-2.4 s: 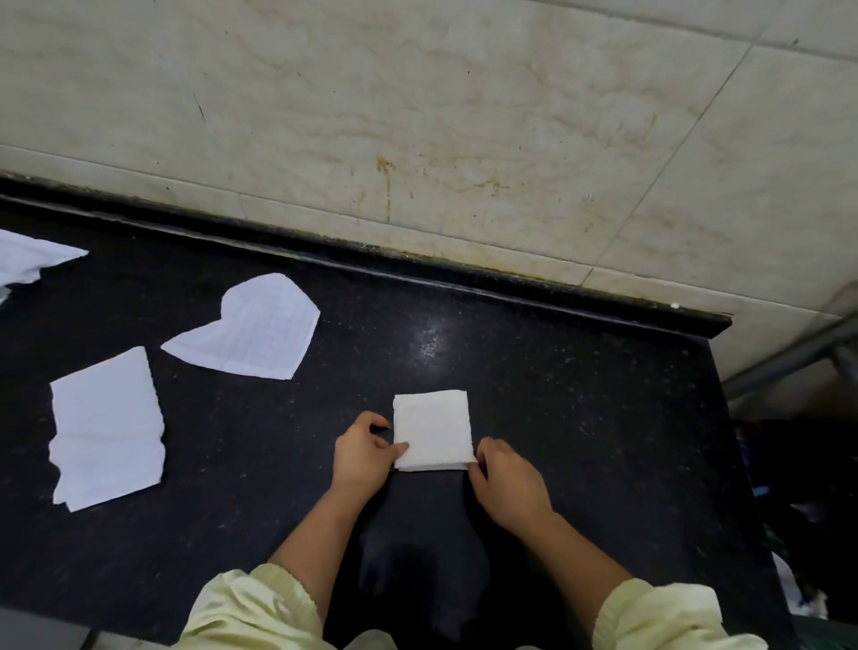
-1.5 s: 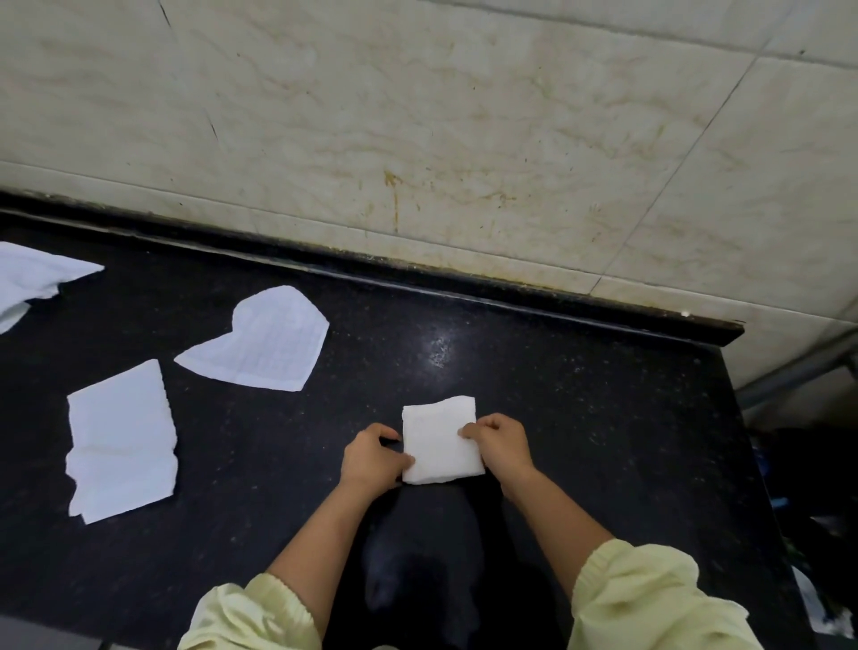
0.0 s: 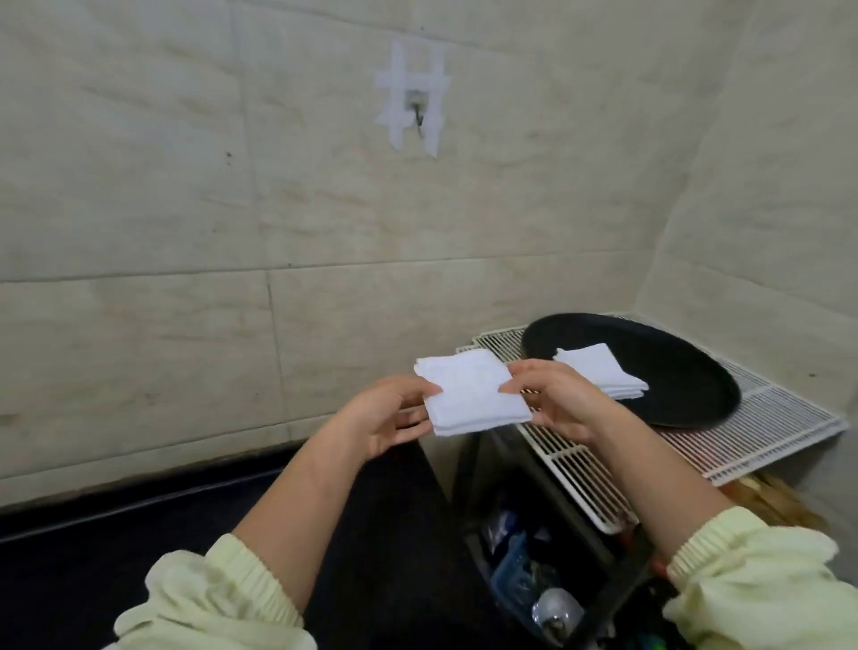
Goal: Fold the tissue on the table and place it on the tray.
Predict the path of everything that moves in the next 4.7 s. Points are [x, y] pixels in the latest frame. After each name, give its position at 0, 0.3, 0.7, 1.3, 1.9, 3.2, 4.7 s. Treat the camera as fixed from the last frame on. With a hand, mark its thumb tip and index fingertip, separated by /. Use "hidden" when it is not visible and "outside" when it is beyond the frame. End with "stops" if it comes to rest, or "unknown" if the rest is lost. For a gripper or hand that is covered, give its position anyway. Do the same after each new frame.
white tissue: [472, 393] [606, 356] [638, 341] [620, 353] [640, 353] hidden hidden
left hand: [440, 393]/[437, 383] [567, 356]/[564, 351] [605, 341]/[600, 339] [587, 363]/[578, 357] [523, 361]/[516, 357] outside outside
right hand: [499, 392]/[495, 370] [621, 359]/[615, 345] [651, 343]/[643, 339] [631, 365]/[620, 363] [574, 348]/[571, 342] outside outside

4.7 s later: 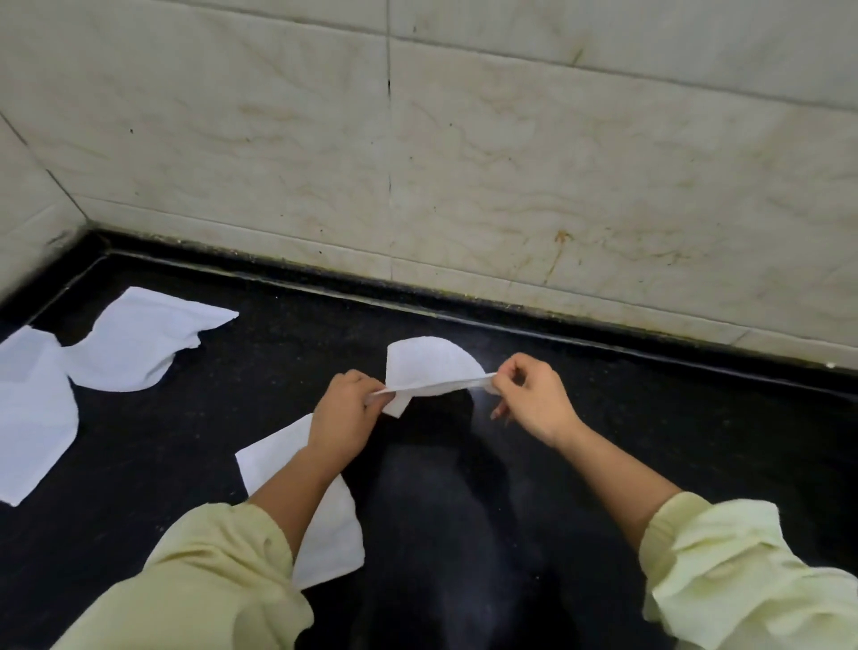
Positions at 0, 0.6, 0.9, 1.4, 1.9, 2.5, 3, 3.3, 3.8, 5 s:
white tissue: [432, 371] [473, 327] [495, 403] [483, 495] [474, 474] [473, 470] [472, 473] [469, 474] [470, 472] [429, 473]
left hand: [390, 389]/[388, 386] [405, 295]/[407, 289] [422, 407]/[429, 401] [427, 511]/[421, 515] [407, 453]/[393, 481] [403, 448]/[388, 445] [416, 497]/[400, 474] [414, 497]/[400, 474] [404, 504]/[398, 480] [397, 503]/[394, 471]
right hand: [495, 379]/[501, 386] [558, 302]/[564, 303] [581, 402]/[584, 402] [568, 506]/[569, 501] [533, 444]/[536, 444] [530, 430]/[537, 429] [532, 476]/[554, 471] [530, 476]/[545, 479] [531, 456]/[538, 456] [412, 485]/[409, 492]

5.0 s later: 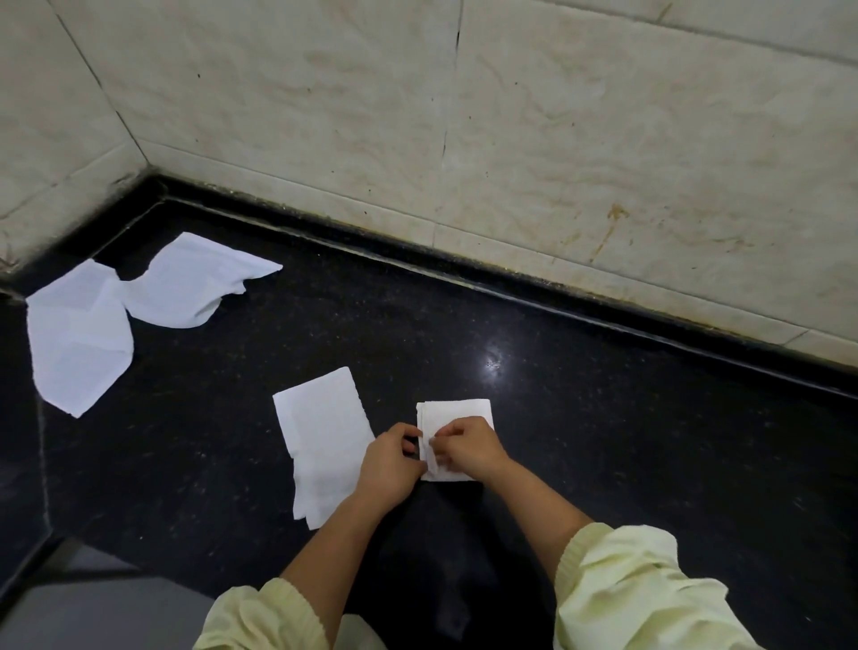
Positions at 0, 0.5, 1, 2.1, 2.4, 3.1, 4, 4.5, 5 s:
white tissue: [454, 436] [458, 440] [457, 440] [686, 445] outside outside outside outside outside
left hand: [421, 460]/[419, 431] [432, 442]/[417, 421] [422, 452]/[415, 422] [653, 432]/[643, 404] outside outside outside outside outside
right hand: [437, 445]/[434, 451] [515, 426]/[509, 428] [478, 433]/[483, 430] [732, 455]/[718, 436] outside outside outside outside outside

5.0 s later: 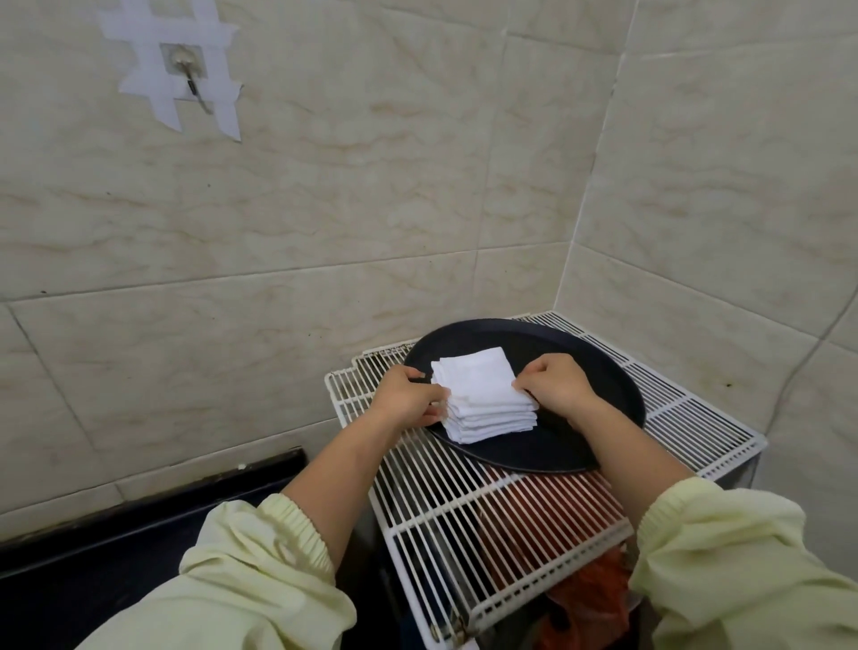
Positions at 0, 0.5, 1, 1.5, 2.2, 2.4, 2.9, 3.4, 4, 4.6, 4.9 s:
left hand: [448, 395]/[421, 377] [381, 451]/[360, 437] outside unknown
right hand: [522, 385]/[523, 389] [446, 426]/[447, 412] outside outside unknown

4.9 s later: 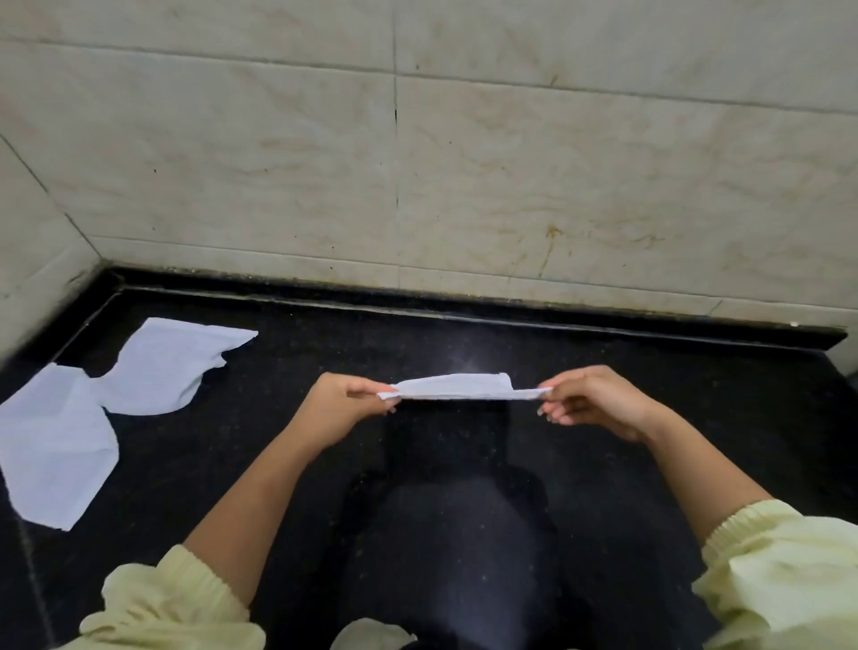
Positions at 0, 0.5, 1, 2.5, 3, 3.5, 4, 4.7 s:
white tissue: [459, 387] [458, 449] [456, 439] [454, 436] [453, 435] [427, 433] [414, 432] [419, 436]
left hand: [393, 404]/[398, 392] [404, 470]/[400, 474] [394, 415]/[394, 425] [397, 460]/[376, 433] [396, 458]/[381, 435] [391, 450]/[383, 440] [386, 450]/[382, 441] [387, 429]/[375, 425]
right hand: [546, 398]/[535, 395] [532, 467]/[536, 473] [513, 407]/[520, 420] [507, 448]/[531, 452] [515, 431]/[520, 444] [448, 416]/[458, 418] [401, 434]/[405, 435] [465, 413]/[461, 419]

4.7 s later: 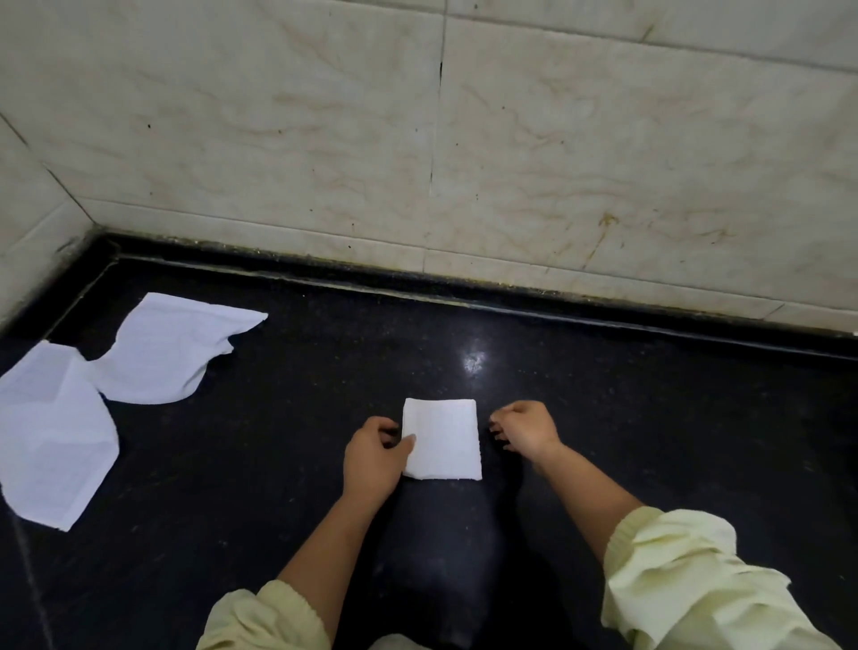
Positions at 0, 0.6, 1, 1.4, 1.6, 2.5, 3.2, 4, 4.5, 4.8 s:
white tissue: [442, 438] [440, 437] [455, 428] [515, 424] [573, 422] outside outside outside outside outside
left hand: [410, 433]/[396, 427] [412, 454]/[392, 426] [431, 415]/[443, 420] [491, 410]/[490, 398] [542, 405]/[542, 389] outside outside outside outside outside
right hand: [495, 418]/[491, 426] [455, 428]/[467, 428] [469, 408]/[470, 400] [542, 421]/[535, 408] [596, 429]/[589, 408] outside outside outside outside outside

